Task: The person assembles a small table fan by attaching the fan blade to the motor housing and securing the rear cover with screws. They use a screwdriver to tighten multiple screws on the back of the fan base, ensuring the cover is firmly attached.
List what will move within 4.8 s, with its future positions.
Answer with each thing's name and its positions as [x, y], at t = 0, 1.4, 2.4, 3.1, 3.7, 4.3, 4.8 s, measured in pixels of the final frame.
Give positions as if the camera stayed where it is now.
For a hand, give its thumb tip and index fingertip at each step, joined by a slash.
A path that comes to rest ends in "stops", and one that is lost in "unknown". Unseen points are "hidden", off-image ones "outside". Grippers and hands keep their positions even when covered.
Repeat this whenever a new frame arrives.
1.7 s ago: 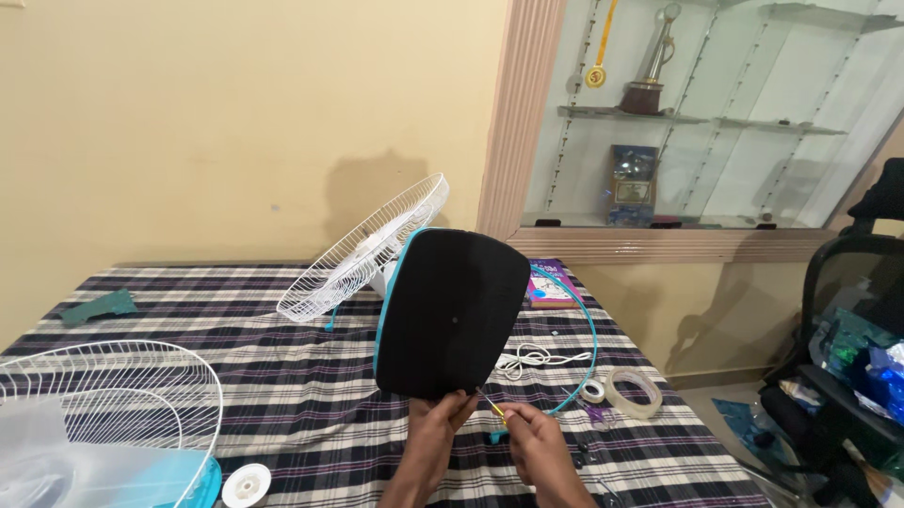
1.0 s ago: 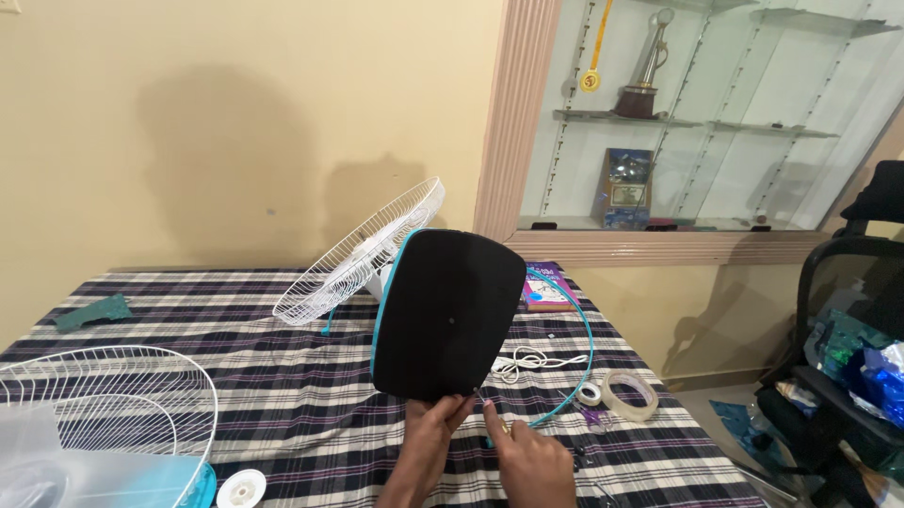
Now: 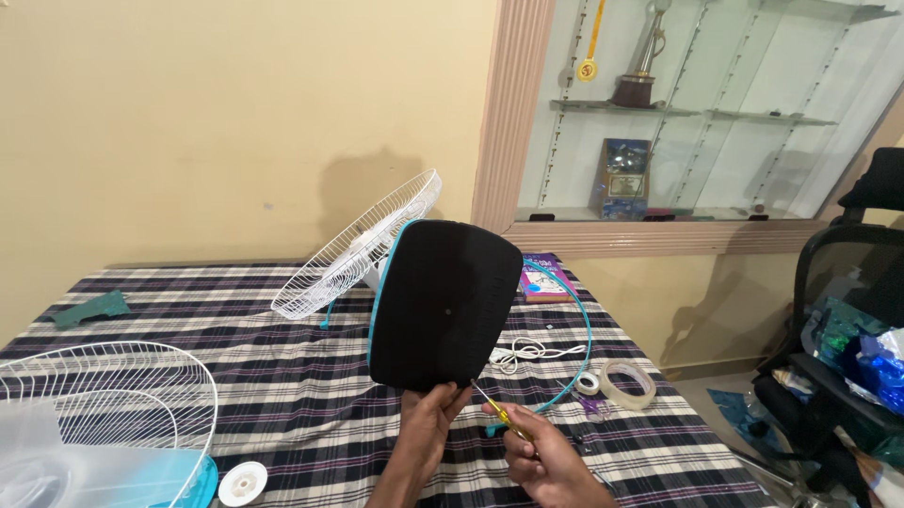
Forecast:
table fan with black base cover: [435, 296] [438, 301] [427, 303] [420, 312] [425, 301] stops
left hand: [456, 380]/[449, 387] [460, 389]/[459, 392] [444, 386]/[437, 379] [444, 367]/[422, 363] [445, 360]/[427, 353] stops
right hand: [511, 408]/[486, 412] [492, 427]/[493, 399] [491, 419]/[491, 395] [491, 419]/[492, 410] [507, 414]/[505, 396] [506, 419]/[492, 399] [509, 420]/[483, 418]

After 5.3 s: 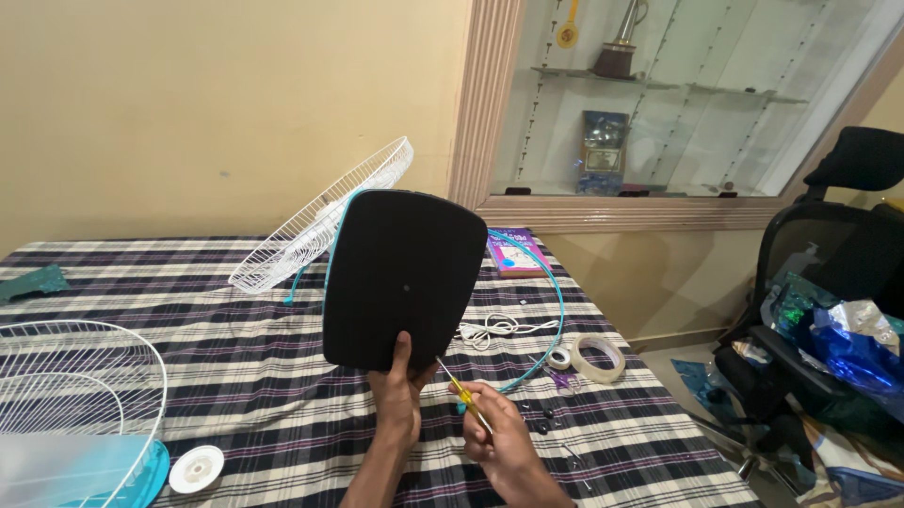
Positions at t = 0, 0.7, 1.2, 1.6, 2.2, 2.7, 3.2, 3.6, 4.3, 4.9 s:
yellow-handled screwdriver: [465, 395] [464, 386] [459, 383] [480, 378] [471, 383] [468, 381] [468, 383] [468, 384] [464, 380] [459, 384]
right hand: [476, 393]/[451, 393] [470, 395]/[462, 381] [462, 410]/[454, 373] [481, 387]/[478, 365] [468, 391]/[464, 380] [470, 391]/[465, 366] [471, 391]/[465, 375] [469, 389]/[460, 375] [469, 390]/[465, 371] [463, 405]/[452, 379]

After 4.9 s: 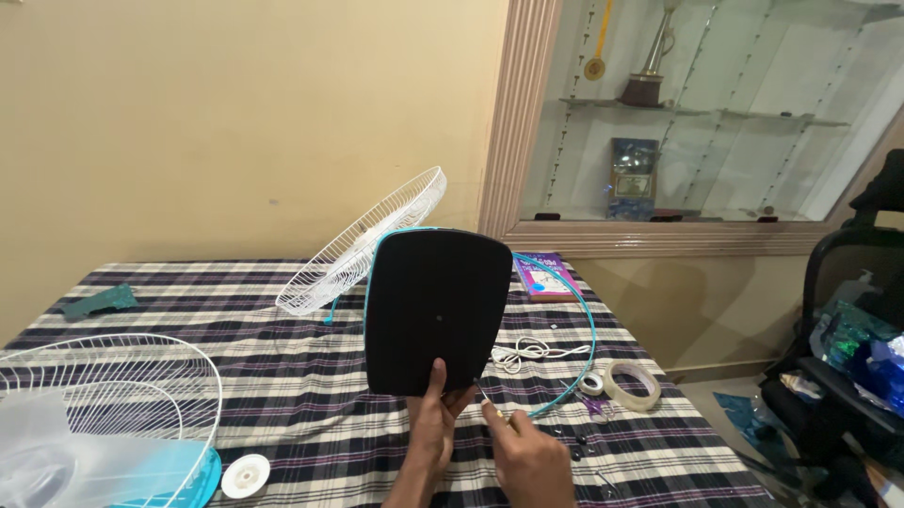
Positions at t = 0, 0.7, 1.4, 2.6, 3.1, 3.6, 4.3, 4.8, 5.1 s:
yellow-handled screwdriver: [496, 411] [502, 407] [501, 410] [522, 400] [505, 409] [503, 408] [500, 409] [518, 400] [510, 405]
right hand: [499, 432]/[489, 406] [510, 415]/[500, 410] [509, 415]/[500, 412] [525, 406]/[519, 388] [519, 410]/[501, 408] [513, 412]/[500, 407] [501, 425]/[499, 412] [522, 408]/[520, 398] [522, 407]/[507, 410]

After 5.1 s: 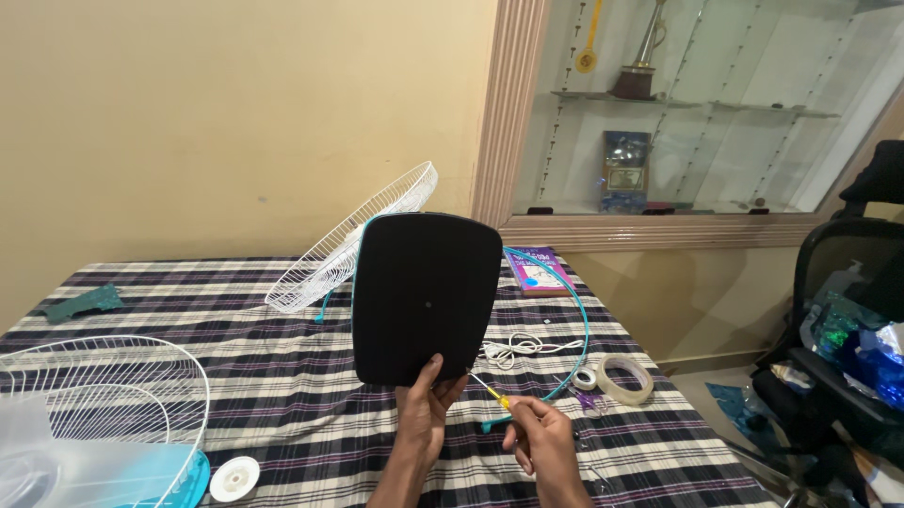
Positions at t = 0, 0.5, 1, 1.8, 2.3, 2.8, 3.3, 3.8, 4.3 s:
yellow-handled screwdriver: [503, 399] [499, 401] [503, 400] [504, 400] [500, 404] [495, 400] [489, 398] [534, 386] [548, 400]
right hand: [515, 402]/[500, 405] [509, 404]/[496, 406] [512, 412]/[498, 389] [509, 405]/[497, 392] [506, 405]/[493, 391] [500, 407]/[490, 391] [487, 419]/[486, 394] [531, 398]/[536, 372] [550, 405]/[555, 399]

